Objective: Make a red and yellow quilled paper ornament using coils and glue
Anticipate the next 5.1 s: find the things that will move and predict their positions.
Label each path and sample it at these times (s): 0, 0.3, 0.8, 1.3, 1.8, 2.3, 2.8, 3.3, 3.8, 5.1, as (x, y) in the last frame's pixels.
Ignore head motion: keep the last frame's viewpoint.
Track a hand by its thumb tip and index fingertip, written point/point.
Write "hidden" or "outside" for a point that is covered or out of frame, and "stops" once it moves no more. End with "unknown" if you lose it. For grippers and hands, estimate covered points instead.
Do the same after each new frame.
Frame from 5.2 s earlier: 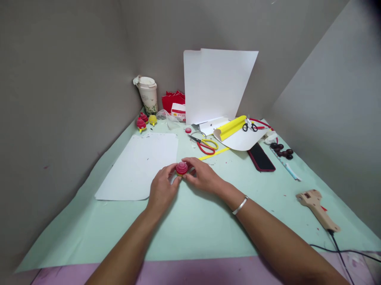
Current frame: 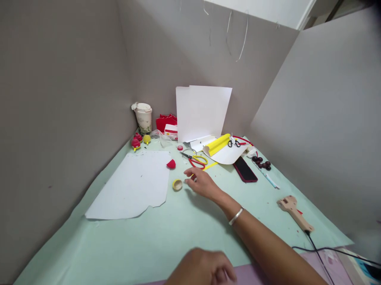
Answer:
yellow quilled paper dome: (177, 184) (177, 184) (173, 191) (171, 197) (171, 197) (172, 192) (170, 190) (171, 191) (172, 189) (167, 189)
left hand: (229, 268)/(229, 268) (175, 192)/(172, 187) (170, 197)/(170, 185) (165, 202)/(169, 190) (165, 202)/(169, 190) (168, 195)/(171, 186) (167, 195)/(169, 185) (167, 195)/(169, 186) (168, 195)/(169, 182) (165, 190)/(167, 184)
right hand: (186, 180)/(183, 174) (180, 185)/(175, 180) (180, 195)/(174, 184) (179, 202)/(176, 185) (179, 203)/(174, 187) (178, 196)/(172, 185) (175, 195)/(170, 189) (175, 194)/(170, 191) (175, 193)/(169, 190) (172, 195)/(167, 188)

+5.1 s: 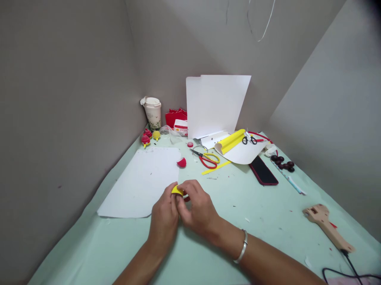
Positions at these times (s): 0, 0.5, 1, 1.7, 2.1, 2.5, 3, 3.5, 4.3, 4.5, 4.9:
yellow quilled paper dome: (177, 191) (177, 192) (182, 195) (182, 196) (183, 196) (181, 196) (184, 195) (183, 197) (181, 185) stops
left hand: (175, 192)/(177, 184) (183, 191)/(188, 190) (177, 195)/(184, 188) (176, 193)/(182, 189) (178, 196)/(186, 189) (176, 196)/(183, 190) (179, 197)/(186, 188) (178, 198)/(185, 192) (181, 188)/(181, 189) stops
right hand: (182, 198)/(177, 190) (183, 198)/(177, 184) (186, 191)/(180, 189) (186, 191)/(180, 189) (186, 188)/(181, 191) (186, 190)/(181, 191) (186, 186)/(182, 191) (185, 188)/(182, 193) (183, 193)/(180, 182) stops

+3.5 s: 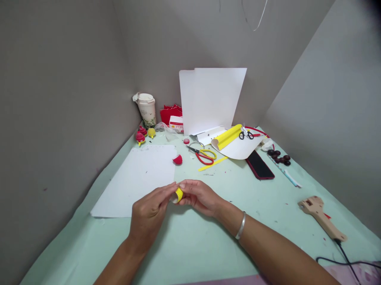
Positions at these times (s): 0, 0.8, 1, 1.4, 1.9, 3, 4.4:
yellow quilled paper dome: (178, 195) (176, 183) stops
left hand: (172, 196)/(180, 190) (175, 186)/(176, 187) (174, 185)/(175, 187) (174, 186)/(176, 188) (174, 187)/(173, 191) (174, 186)/(174, 190) (172, 184)/(172, 192)
right hand: (180, 186)/(177, 191) (177, 191)/(174, 180) stops

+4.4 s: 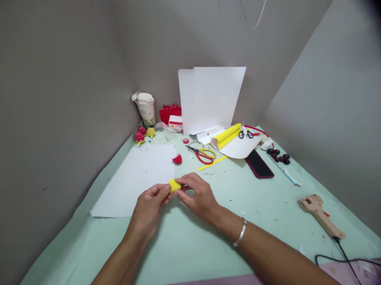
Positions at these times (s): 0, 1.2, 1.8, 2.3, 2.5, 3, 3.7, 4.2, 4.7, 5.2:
yellow quilled paper dome: (174, 185) (175, 185) (174, 184) (173, 184) (173, 184) (171, 183) (178, 195) (182, 195) (184, 201) (184, 194)
left hand: (172, 184)/(172, 192) (172, 184)/(175, 189) (173, 184)/(175, 190) (176, 185)/(177, 188) (176, 185)/(176, 189) (175, 187)/(169, 178) (179, 200)/(178, 184) (176, 204)/(178, 187) (176, 204)/(177, 189) (180, 200)/(180, 191)
right hand: (177, 192)/(173, 182) (176, 193)/(174, 182) (178, 191)/(175, 183) (178, 192)/(175, 184) (178, 192)/(175, 184) (181, 188)/(179, 177) (183, 188)/(180, 186) (185, 190)/(181, 189) (183, 190)/(179, 188) (184, 192)/(181, 191)

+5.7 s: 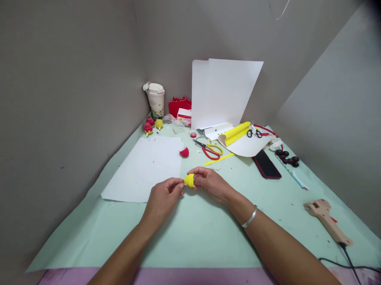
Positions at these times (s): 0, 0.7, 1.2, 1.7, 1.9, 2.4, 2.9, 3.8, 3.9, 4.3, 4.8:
left hand: (184, 184)/(186, 185) (187, 185)/(187, 178) (186, 182)/(184, 179) (187, 182)/(180, 181) (187, 182)/(181, 182) (189, 185)/(181, 187) (189, 186)/(182, 189) (180, 182)/(177, 180) (180, 182)/(177, 180) (178, 178)/(175, 176) (175, 177)/(173, 175)
right hand: (191, 181)/(189, 176) (189, 181)/(190, 179) (190, 171)/(186, 178) (189, 174)/(188, 181) (188, 176)/(189, 183) (189, 178)/(187, 183) (189, 179)/(189, 184) (190, 182)/(187, 176) (190, 182)/(187, 176) (195, 170)/(194, 165) (181, 154)/(188, 145)

